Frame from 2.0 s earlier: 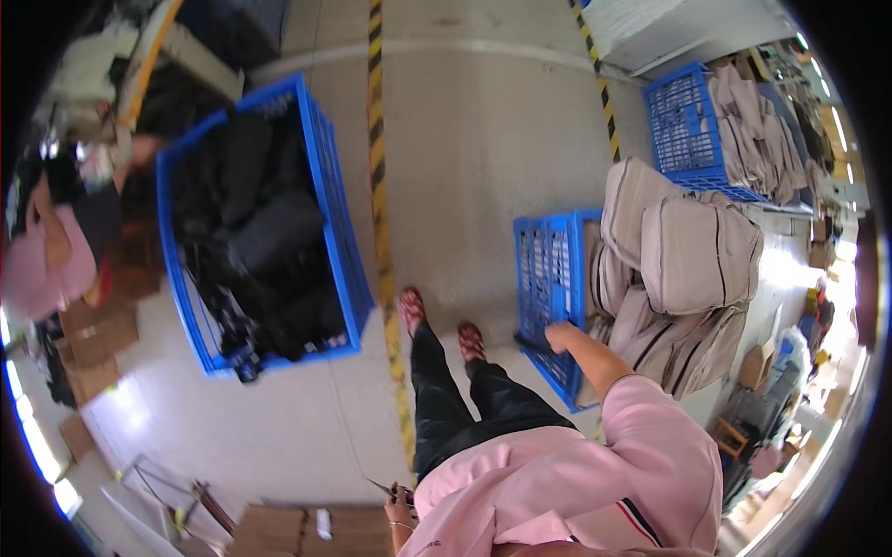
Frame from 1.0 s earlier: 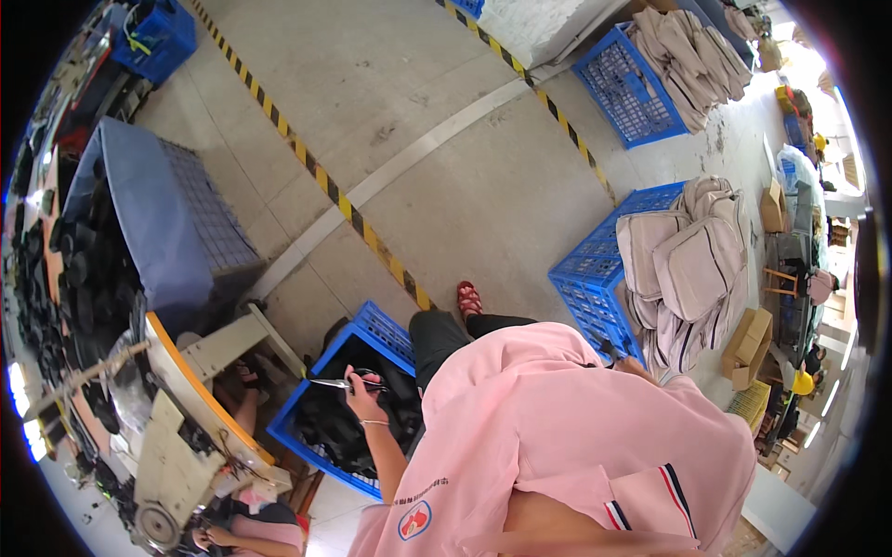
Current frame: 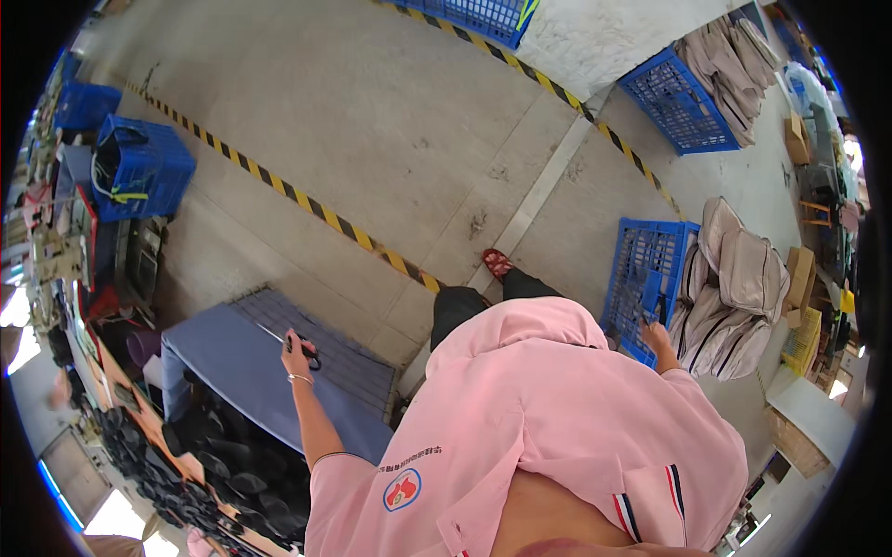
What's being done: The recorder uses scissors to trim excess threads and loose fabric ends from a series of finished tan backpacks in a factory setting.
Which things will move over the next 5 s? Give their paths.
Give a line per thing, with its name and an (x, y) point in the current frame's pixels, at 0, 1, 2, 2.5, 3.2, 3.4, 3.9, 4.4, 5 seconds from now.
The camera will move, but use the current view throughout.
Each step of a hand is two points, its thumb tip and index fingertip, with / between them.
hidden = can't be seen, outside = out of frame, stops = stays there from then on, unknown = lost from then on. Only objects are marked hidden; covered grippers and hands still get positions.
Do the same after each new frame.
black-handled scissors: (290, 345) (207, 185) (161, 56) (185, 47) outside outside outside outside outside
blue crate of tan backpacks with black strap: (683, 292) (634, 256) (481, 119) (396, 41) (326, 1) outside outside outside outside
left hand: (293, 331)/(296, 329) (213, 174)/(216, 184) (164, 52)/(165, 59) (189, 43)/(184, 52) outside/(181, 2) outside outside outside outside
right hand: (644, 322)/(646, 326) (527, 219)/(538, 241) (327, 62)/(326, 73) (281, 5)/(269, 12) outside outside outside outside outside

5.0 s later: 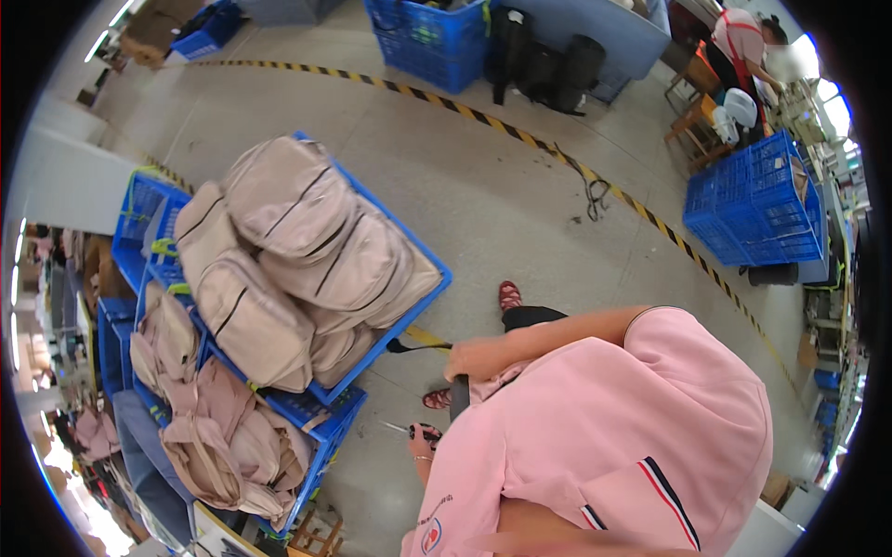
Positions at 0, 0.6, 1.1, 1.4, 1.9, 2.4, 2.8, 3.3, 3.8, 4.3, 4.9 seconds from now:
black-handled scissors: (414, 432) (411, 274) (342, 73) (297, 60) (253, 62) (222, 69) (207, 79) (189, 79) (179, 63) (175, 67) (197, 40)
blue crate with white liner and neon straps: (151, 226) (151, 226) (151, 226) (151, 226) (151, 226) (151, 226) (151, 226) (151, 226) (155, 229) (167, 235) (179, 217)
left hand: (412, 424)/(425, 432) (411, 258)/(413, 258) (341, 69)/(346, 67) (290, 53)/(297, 49) (240, 93)/(254, 92) (224, 153)/(241, 150) (204, 156)/(216, 156) (160, 161)/(170, 164) (147, 170)/(149, 180) (157, 184)/(157, 191) (188, 148)/(188, 150)
right hand: (468, 379)/(459, 377) (514, 234)/(515, 229) (366, 78)/(357, 72) (314, 65)/(309, 59) (259, 60)/(263, 57) (222, 71)/(229, 67) (209, 80)/(214, 76) (188, 82)/(192, 81) (178, 67)/(181, 66) (174, 71)/(177, 68) (197, 40)/(199, 38)

